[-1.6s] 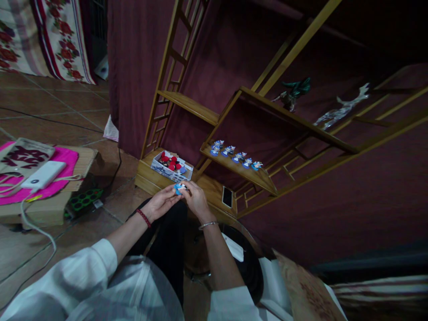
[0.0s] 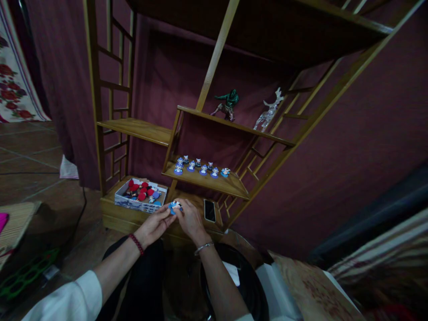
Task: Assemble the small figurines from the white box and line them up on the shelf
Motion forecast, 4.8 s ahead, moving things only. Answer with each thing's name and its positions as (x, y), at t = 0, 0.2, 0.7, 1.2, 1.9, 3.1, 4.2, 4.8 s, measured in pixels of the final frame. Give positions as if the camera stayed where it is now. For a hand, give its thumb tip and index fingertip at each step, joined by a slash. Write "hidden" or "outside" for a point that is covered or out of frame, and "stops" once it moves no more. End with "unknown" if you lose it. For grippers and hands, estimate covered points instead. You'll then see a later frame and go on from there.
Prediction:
light-blue-base figurine: (175, 207) (183, 201) (191, 196) (194, 196) (207, 193) (229, 181) stops
left hand: (171, 211)/(171, 204) (179, 205)/(180, 200) (187, 201)/(188, 195) (192, 200)/(193, 195) (206, 196)/(206, 191) (222, 192)/(228, 184) (225, 195)/(229, 186) (222, 199)/(227, 186)
right hand: (177, 208)/(173, 201) (185, 204)/(184, 192) (193, 200)/(192, 194) (197, 197)/(196, 194) (206, 197)/(206, 191) (227, 184)/(229, 183) stops

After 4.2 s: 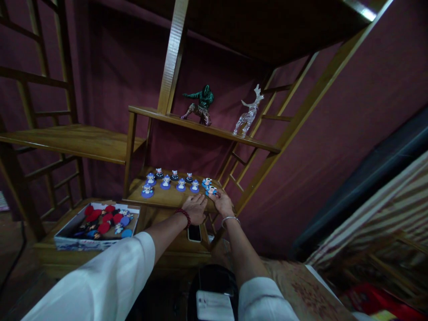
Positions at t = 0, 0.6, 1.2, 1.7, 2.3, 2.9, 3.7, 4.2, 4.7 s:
right hand: (210, 195)/(211, 193) (210, 194)/(212, 192) (212, 196)/(212, 188) (215, 184)/(215, 179) (207, 184)/(206, 177) (207, 184)/(205, 179) (208, 184)/(206, 180) (215, 180)/(214, 174) unknown

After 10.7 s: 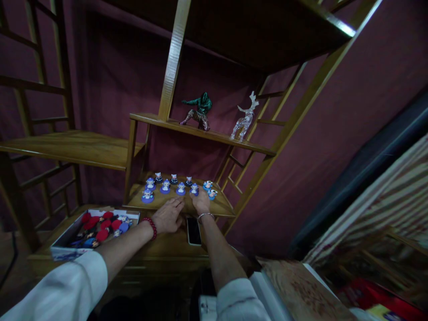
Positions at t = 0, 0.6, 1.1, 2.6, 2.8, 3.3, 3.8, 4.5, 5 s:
left hand: (180, 222)/(186, 204) (178, 225)/(185, 204) (176, 228)/(185, 205) (162, 235)/(177, 207) (163, 235)/(177, 207) (162, 235)/(176, 207) (162, 235)/(177, 208) (171, 226)/(178, 208) (177, 212)/(180, 208)
right hand: (192, 194)/(195, 187) (192, 194)/(196, 186) (195, 193)/(196, 188) (178, 193)/(182, 187) (178, 193)/(182, 187) (178, 193)/(183, 189) (185, 195)/(186, 190) (197, 183)/(196, 181) (197, 178)/(195, 174)

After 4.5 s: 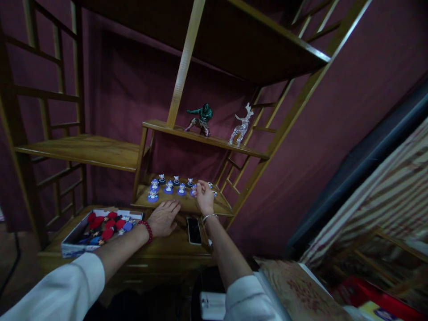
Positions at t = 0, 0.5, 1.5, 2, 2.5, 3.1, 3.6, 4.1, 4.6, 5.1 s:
left hand: (176, 223)/(182, 207) (180, 210)/(183, 206) stops
right hand: (199, 184)/(198, 182) (198, 179)/(196, 175) (192, 184)/(189, 181) (194, 184)/(191, 181) (189, 180)/(187, 175) (179, 182)/(176, 179) (182, 183)/(179, 179) (163, 179)/(160, 173) (168, 178)/(166, 175) (168, 181)/(167, 178)

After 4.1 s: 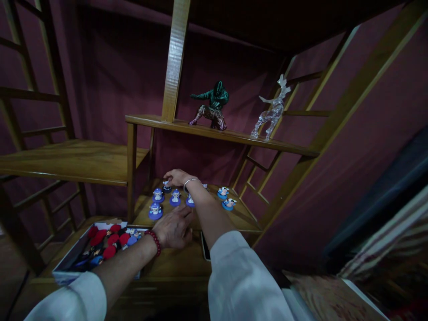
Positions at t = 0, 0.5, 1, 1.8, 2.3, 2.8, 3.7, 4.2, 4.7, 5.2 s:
left hand: (190, 232)/(197, 222) (191, 232)/(197, 222) (191, 232)/(194, 223) (191, 232)/(194, 223) (186, 235)/(192, 227) (161, 274)/(183, 248) outside outside outside outside/(100, 317)
right hand: (166, 187)/(164, 179) (173, 186)/(171, 182) (174, 189)/(171, 185) (182, 179)/(180, 177) (200, 194)/(196, 191) (178, 241)/(172, 236) outside outside outside outside/(106, 317)

